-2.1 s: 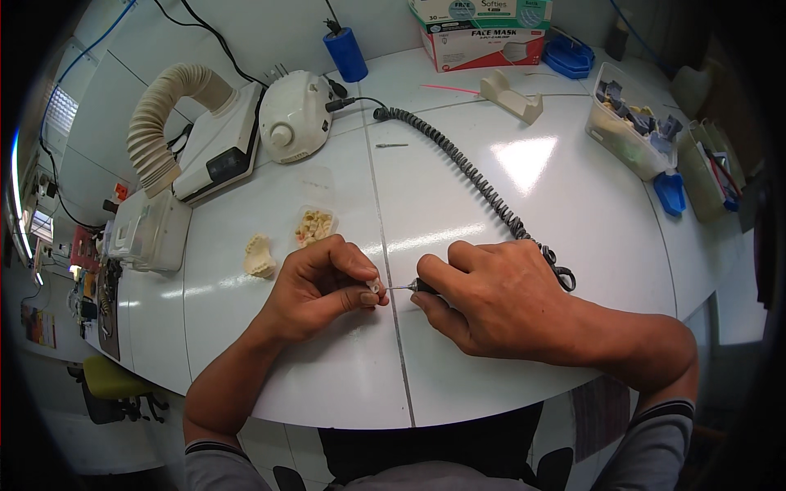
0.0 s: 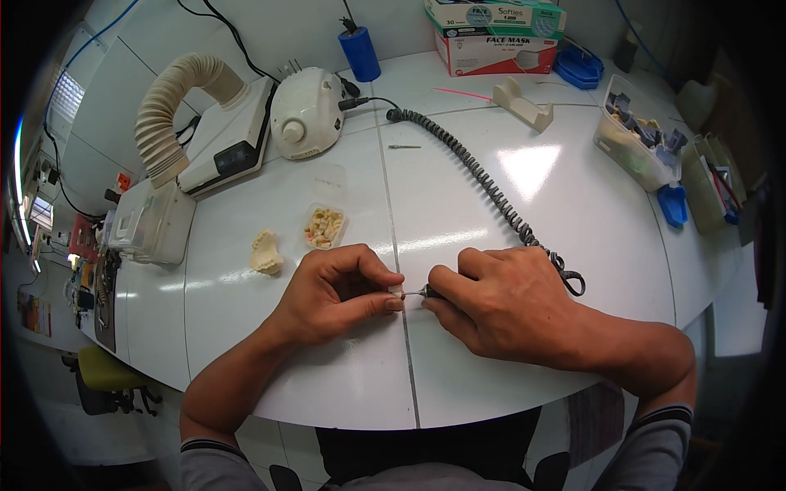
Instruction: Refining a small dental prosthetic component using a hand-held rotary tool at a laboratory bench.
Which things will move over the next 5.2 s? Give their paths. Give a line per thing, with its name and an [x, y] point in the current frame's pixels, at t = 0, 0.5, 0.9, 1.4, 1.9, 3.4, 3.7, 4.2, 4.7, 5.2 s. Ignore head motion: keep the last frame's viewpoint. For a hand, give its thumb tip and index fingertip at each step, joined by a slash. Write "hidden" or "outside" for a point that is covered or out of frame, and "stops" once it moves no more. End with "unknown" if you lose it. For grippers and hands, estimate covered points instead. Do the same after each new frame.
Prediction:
small white dental crown: [395, 291] [395, 290] [397, 294] [396, 294] [396, 293] [398, 297] [396, 296] [397, 297] [386, 287] [374, 290]
left hand: [391, 305]/[394, 287] [389, 305]/[393, 287] [391, 306]/[396, 290] [392, 306]/[394, 291] [393, 306]/[395, 289] [390, 310]/[396, 292] [392, 308]/[395, 294] [393, 307]/[397, 292] [383, 299]/[382, 284] [371, 292]/[362, 285]

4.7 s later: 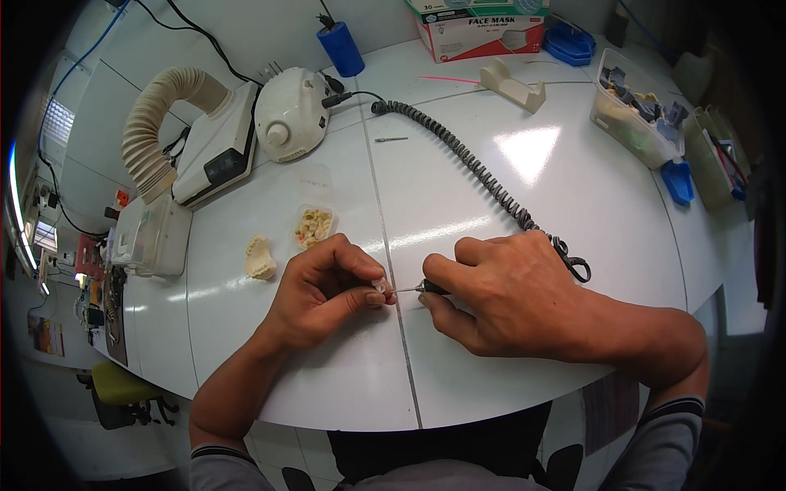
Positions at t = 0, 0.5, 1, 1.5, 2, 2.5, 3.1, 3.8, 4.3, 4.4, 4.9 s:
small white dental crown: [381, 286] [369, 289] [384, 290] stops
left hand: [379, 298]/[377, 282] [366, 292]/[356, 285] [375, 299]/[378, 285] [384, 304]/[387, 288] [383, 304]/[386, 288] [386, 305]/[388, 290] [387, 308]/[390, 293] [379, 294]/[368, 286] [380, 297]/[373, 292] [379, 298]/[376, 291] [378, 299]/[379, 287]

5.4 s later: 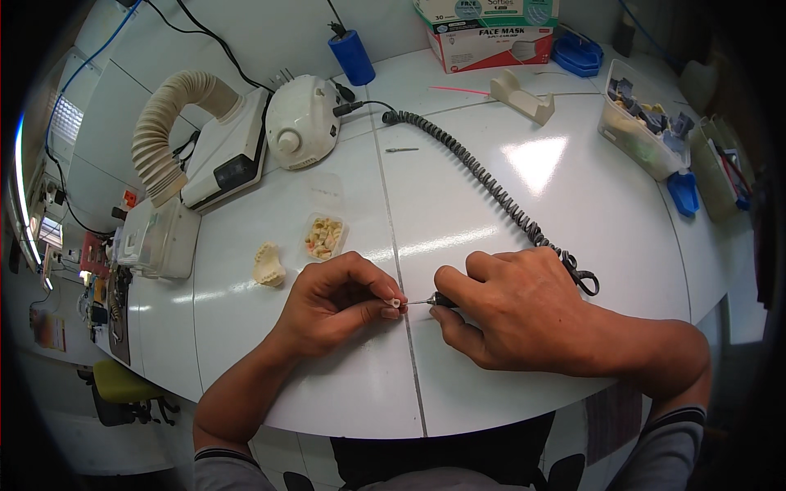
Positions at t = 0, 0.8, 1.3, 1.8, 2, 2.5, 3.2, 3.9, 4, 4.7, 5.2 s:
small white dental crown: [394, 303] [395, 296] [397, 293] [402, 296] [402, 294] [404, 298] [406, 300] [408, 302] [406, 301] [383, 292] [387, 297]
left hand: [386, 309]/[387, 298] [388, 306]/[392, 287] [390, 305]/[400, 284] [396, 310]/[407, 283] [396, 308]/[405, 283] [395, 308]/[406, 289] [398, 309]/[408, 292] [399, 310]/[408, 295] [399, 309]/[408, 295] [384, 302]/[372, 287] [379, 302]/[373, 296]

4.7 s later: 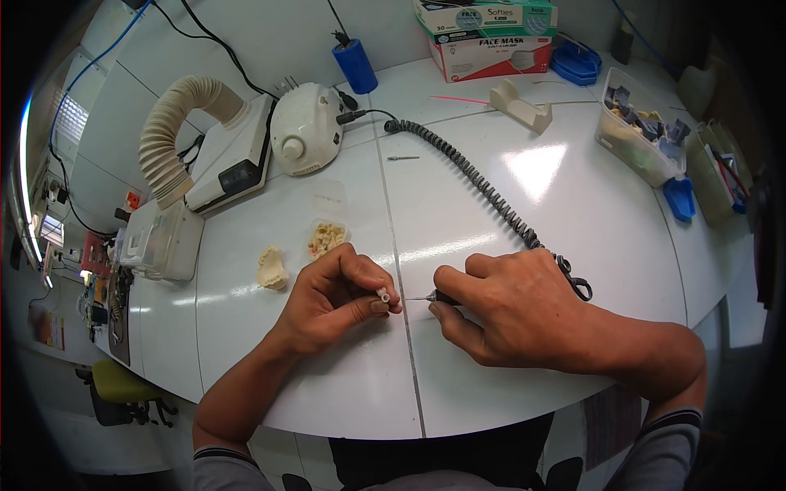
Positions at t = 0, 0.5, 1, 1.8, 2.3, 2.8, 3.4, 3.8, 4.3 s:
small white dental crown: [383, 296] [387, 301] [398, 302] [401, 304] [401, 304] [402, 304] [402, 306] [397, 296] [383, 305]
left hand: [385, 306]/[372, 291] [379, 306]/[374, 299] [387, 314]/[397, 298] [393, 316]/[402, 295] [394, 315]/[402, 296] [394, 315]/[402, 296] [395, 315]/[402, 298] [391, 308]/[393, 290] [376, 305]/[368, 300]

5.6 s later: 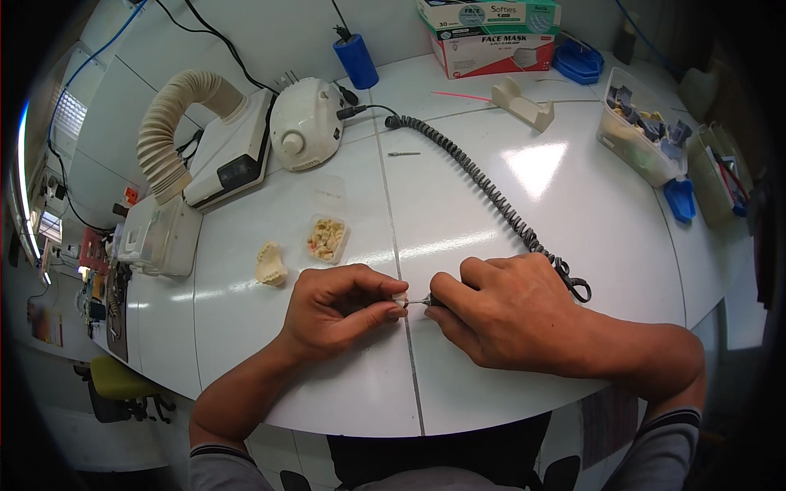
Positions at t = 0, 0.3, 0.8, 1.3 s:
small white dental crown: [399, 300] [399, 299] [400, 298] [383, 290]
black rotary handpiece with coiled cord: [435, 300] [435, 300] [435, 299] [449, 284]
left hand: [389, 308]/[399, 289] [392, 310]/[401, 289] [392, 309]/[402, 289] [379, 301]/[387, 278]
right hand: [439, 316]/[457, 297] [441, 314]/[460, 300] [441, 313]/[460, 299] [446, 295]/[465, 282]

